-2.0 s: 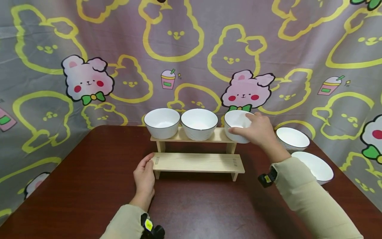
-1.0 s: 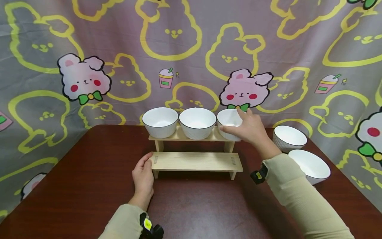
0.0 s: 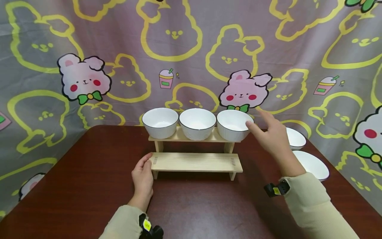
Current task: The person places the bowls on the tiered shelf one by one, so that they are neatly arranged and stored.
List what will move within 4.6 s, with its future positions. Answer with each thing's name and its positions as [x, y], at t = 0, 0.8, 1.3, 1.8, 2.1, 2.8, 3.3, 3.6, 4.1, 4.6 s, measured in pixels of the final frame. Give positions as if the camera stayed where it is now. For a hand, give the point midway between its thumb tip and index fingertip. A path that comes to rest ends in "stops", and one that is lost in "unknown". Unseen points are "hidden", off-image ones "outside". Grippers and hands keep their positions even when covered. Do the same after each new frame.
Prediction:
white bowl with dark rim: [309, 167] [309, 167] [309, 167] [309, 167] [303, 169] [303, 168] [302, 167] [301, 166] [299, 161] [294, 157]
right hand: [253, 116] [297, 131] [313, 146] [308, 155] [305, 158] [302, 160] [301, 161] [300, 160] [299, 152] [294, 146]

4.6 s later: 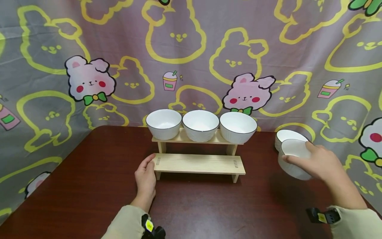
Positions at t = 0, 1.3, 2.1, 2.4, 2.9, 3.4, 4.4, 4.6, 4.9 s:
white bowl with dark rim: [298, 159] [264, 162] [232, 164] [219, 165] [200, 170] [184, 168] [177, 164] stops
right hand: [298, 149] [258, 154] [225, 157] [213, 159] [195, 165] [179, 164] [169, 160] stops

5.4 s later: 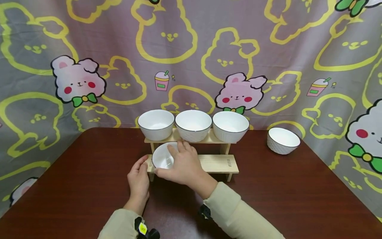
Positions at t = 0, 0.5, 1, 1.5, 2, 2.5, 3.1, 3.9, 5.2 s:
right hand: [162, 158] [160, 158] [162, 152] [174, 141] [199, 126] [229, 115] [261, 111] [284, 121] [284, 136]

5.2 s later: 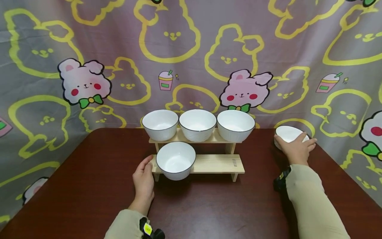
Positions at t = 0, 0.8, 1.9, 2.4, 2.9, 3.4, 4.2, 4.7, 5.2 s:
white diamond-textured bowl: [291, 139] [290, 139] [291, 140] [290, 138] [287, 132] [284, 128] hidden hidden [228, 156]
right hand: [293, 135] [294, 135] [295, 137] [294, 134] [292, 128] [293, 121] [284, 113] [267, 122] [245, 139]

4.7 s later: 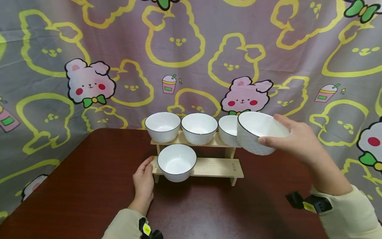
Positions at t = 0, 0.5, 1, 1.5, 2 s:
white diamond-textured bowl: [262, 133] [241, 149] [229, 162] [222, 168] hidden
right hand: [267, 127] [246, 142] [231, 160] [226, 164] unknown

